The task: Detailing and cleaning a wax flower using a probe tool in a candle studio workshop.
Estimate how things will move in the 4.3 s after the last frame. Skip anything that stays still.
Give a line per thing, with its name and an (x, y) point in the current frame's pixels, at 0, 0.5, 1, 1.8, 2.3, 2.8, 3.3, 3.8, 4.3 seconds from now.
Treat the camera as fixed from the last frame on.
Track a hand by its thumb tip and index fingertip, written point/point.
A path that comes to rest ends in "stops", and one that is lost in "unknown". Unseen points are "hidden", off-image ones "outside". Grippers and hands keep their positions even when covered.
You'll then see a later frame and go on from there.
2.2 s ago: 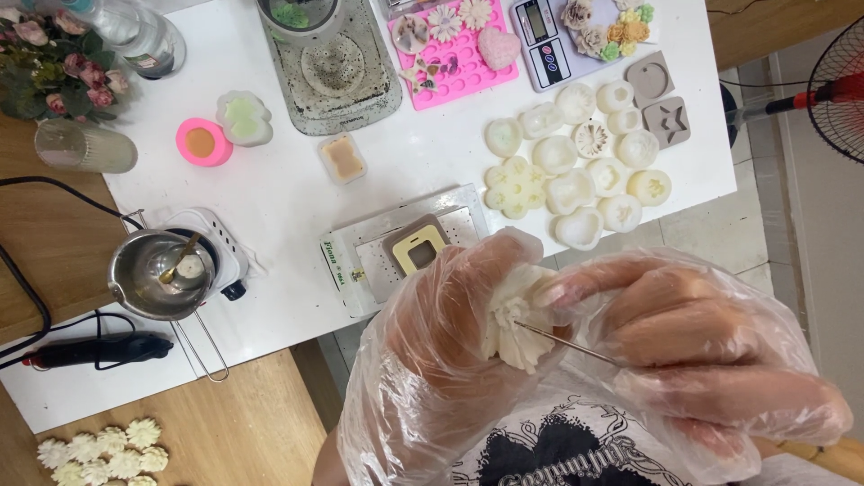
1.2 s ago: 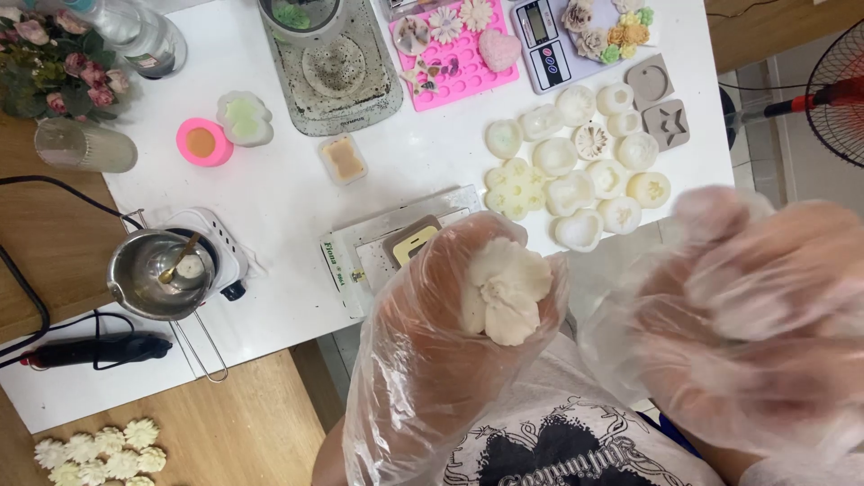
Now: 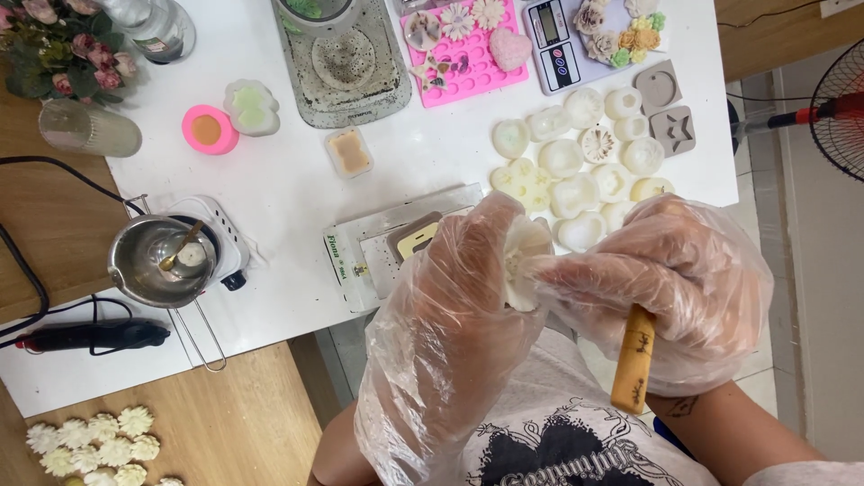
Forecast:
cream open-petal wax flower: (527, 263) (523, 267) (540, 301) (545, 294) (543, 293) (540, 283) (532, 267) (519, 256) (509, 213)
wooden-handled metal probe: (639, 331) (656, 331) (761, 335) (723, 305) (715, 300) (720, 297) (677, 374) (699, 343) (704, 247)
left hand: (585, 205)/(557, 109) (561, 268)/(525, 180) (573, 290)/(538, 218) (578, 301)/(556, 212) (573, 306)/(544, 227) (569, 330)/(542, 254) (577, 311)/(546, 239) (556, 266)/(524, 201) (567, 253)/(466, 139)
right hand: (535, 288)/(554, 269) (573, 303)/(578, 272) (699, 372)/(723, 354) (817, 328)/(674, 329) (757, 288)/(653, 336) (685, 298)/(644, 322) (560, 358)/(573, 349) (584, 329)/(588, 319) (760, 222)/(665, 266)

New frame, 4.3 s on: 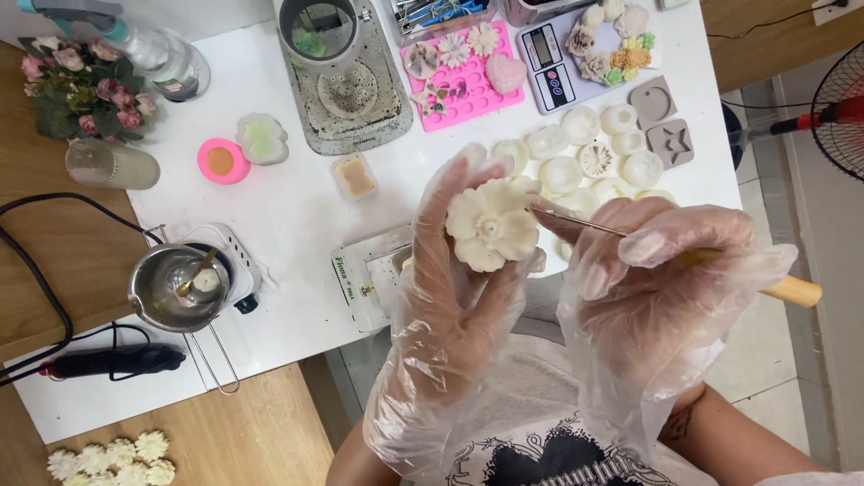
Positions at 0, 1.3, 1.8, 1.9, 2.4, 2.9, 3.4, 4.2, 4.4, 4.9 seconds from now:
cream open-petal wax flower: (491, 225) (504, 294) (515, 295) (515, 295) (517, 296) (515, 296) (515, 295) (513, 295) (513, 296) (493, 288)
wooden-handled metal probe: (678, 252) (682, 299) (682, 311) (684, 313) (689, 328) (693, 311) (694, 305) (693, 304) (696, 306) (679, 343)
left hand: (543, 261)/(450, 157) (548, 302)/(510, 243) (553, 309)/(519, 242) (548, 315)/(514, 241) (550, 317)/(525, 238) (546, 317)/(526, 241) (544, 316)/(518, 235) (558, 313)/(506, 242) (557, 322)/(511, 243) (530, 302)/(498, 233)
right hand: (726, 226)/(645, 272) (834, 298)/(663, 316) (826, 329)/(662, 328) (823, 332)/(670, 316) (829, 350)/(657, 331) (855, 320)/(667, 323) (846, 305)/(660, 329) (834, 302)/(661, 314) (823, 296)/(662, 322) (557, 330)/(601, 346)

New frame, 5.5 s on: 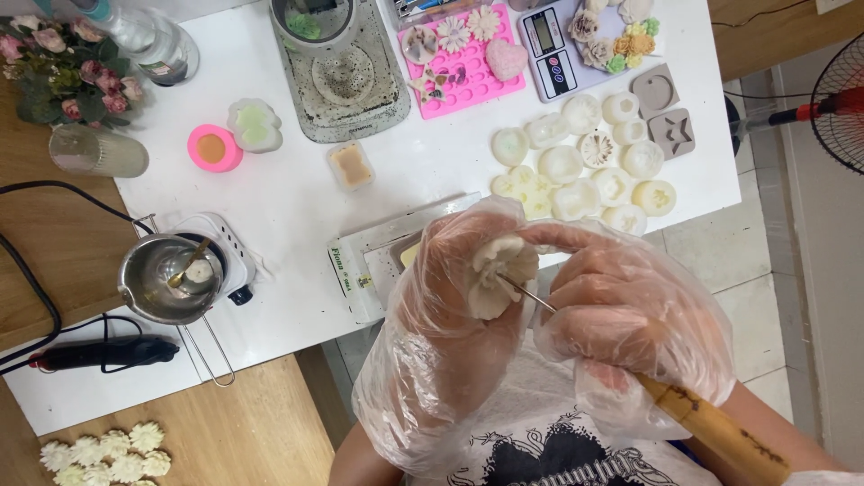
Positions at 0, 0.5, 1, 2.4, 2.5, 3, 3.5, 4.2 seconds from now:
cream open-petal wax flower: (501, 275) (517, 246) (474, 221) (547, 294) (547, 295) (540, 306) (532, 292) (487, 236)
wooden-handled metal probe: (641, 378) (661, 236) (805, 208) (718, 274) (721, 274) (773, 362) (711, 388) (787, 223)
left hand: (524, 270)/(520, 245) (569, 273)/(527, 204) (421, 168)/(519, 202) (590, 295)/(562, 238) (585, 302)/(564, 245) (618, 327)/(549, 239) (592, 292)/(511, 234) (559, 273)/(489, 182)
right hand: (554, 345)/(546, 334) (614, 224)/(584, 243) (862, 204)/(728, 229) (751, 238)/(681, 302) (748, 233)/(682, 295) (762, 370)/(700, 354) (600, 396)/(649, 374) (819, 195)/(747, 221)

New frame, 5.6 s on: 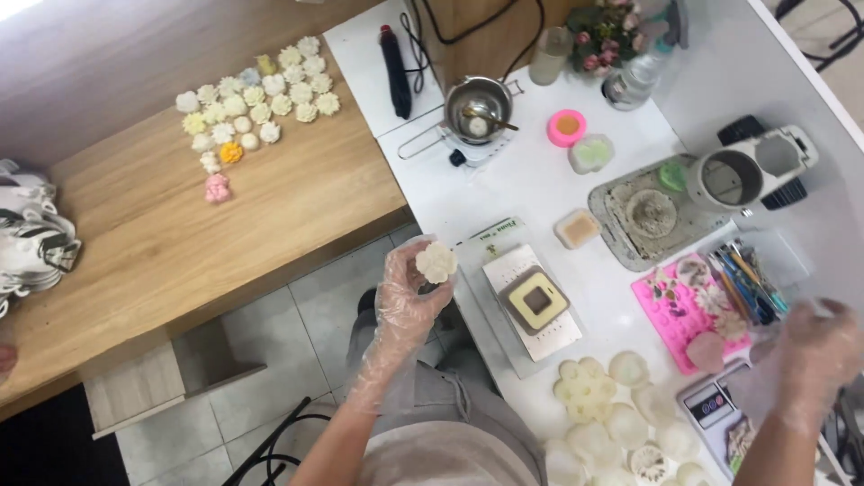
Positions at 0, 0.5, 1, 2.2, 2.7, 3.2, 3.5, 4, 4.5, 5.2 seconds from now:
cream open-petal wax flower: (435, 262) (343, 130) (336, 80) (333, 91) stops
left hand: (452, 282)/(427, 247) (347, 139)/(337, 117) (337, 88)/(329, 65) (333, 88)/(312, 66) (410, 181)/(418, 184) (426, 407)/(431, 397) outside unknown

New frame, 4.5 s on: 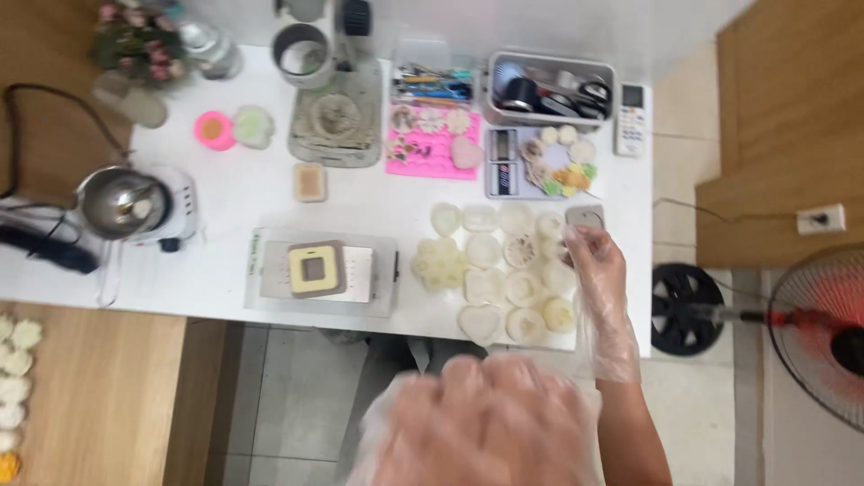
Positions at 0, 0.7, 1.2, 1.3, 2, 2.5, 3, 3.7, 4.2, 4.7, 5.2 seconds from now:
small gold spoon: (163, 176) (163, 176) (166, 168) (151, 164) (158, 177) (150, 170) (147, 167) (149, 170) (147, 166) (132, 160) (185, 167)
left hand: outside (124, 322)/(123, 306) (148, 258)/(159, 260) (154, 254)/(173, 257) (167, 247)/(192, 246) (164, 255)/(183, 244) (148, 256)/(170, 241) (156, 254)/(175, 242) (173, 259)/(188, 245) (165, 253)/(183, 242) (173, 252)/(176, 245)
right hand: (573, 239)/(576, 229) (243, 225)/(246, 197) (170, 144)/(183, 144) (136, 141)/(151, 140) (173, 175)/(162, 167) (161, 166)/(158, 162) (148, 163)/(154, 161) (146, 162)/(153, 159) (148, 162)/(155, 162) (134, 136)/(152, 146) (195, 143)/(203, 153)

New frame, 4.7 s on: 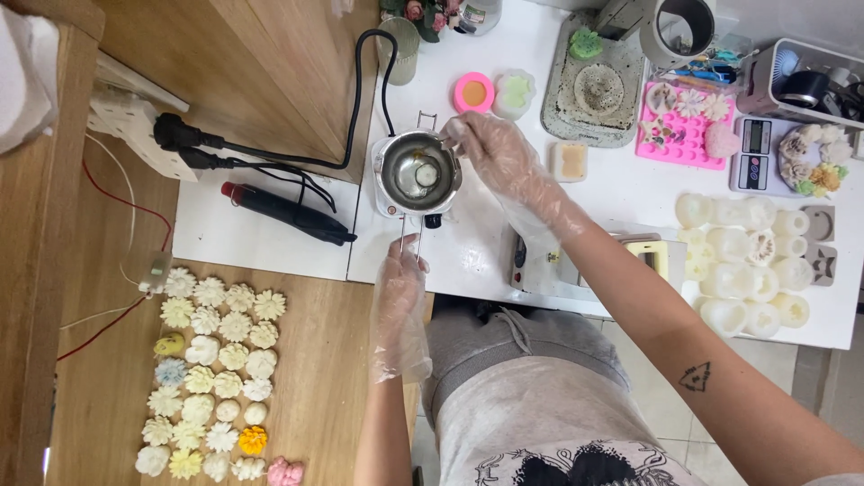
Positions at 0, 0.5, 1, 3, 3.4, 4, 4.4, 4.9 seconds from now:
small gold spoon: (432, 155) (446, 158) (452, 190) stops
white ruffled wax flower: (834, 151) (834, 151) (834, 151) (826, 184) (833, 183) outside (800, 343) (642, 308)
left hand: (411, 250)/(419, 237) (416, 249)/(402, 238) (469, 260)/(442, 237) unknown
right hand: (450, 129)/(446, 138) (469, 134)/(458, 141) (542, 195)/(535, 175) (791, 186)/(833, 166) (805, 186)/(823, 170) outside (763, 353)/(780, 316) (781, 321)/(791, 306)

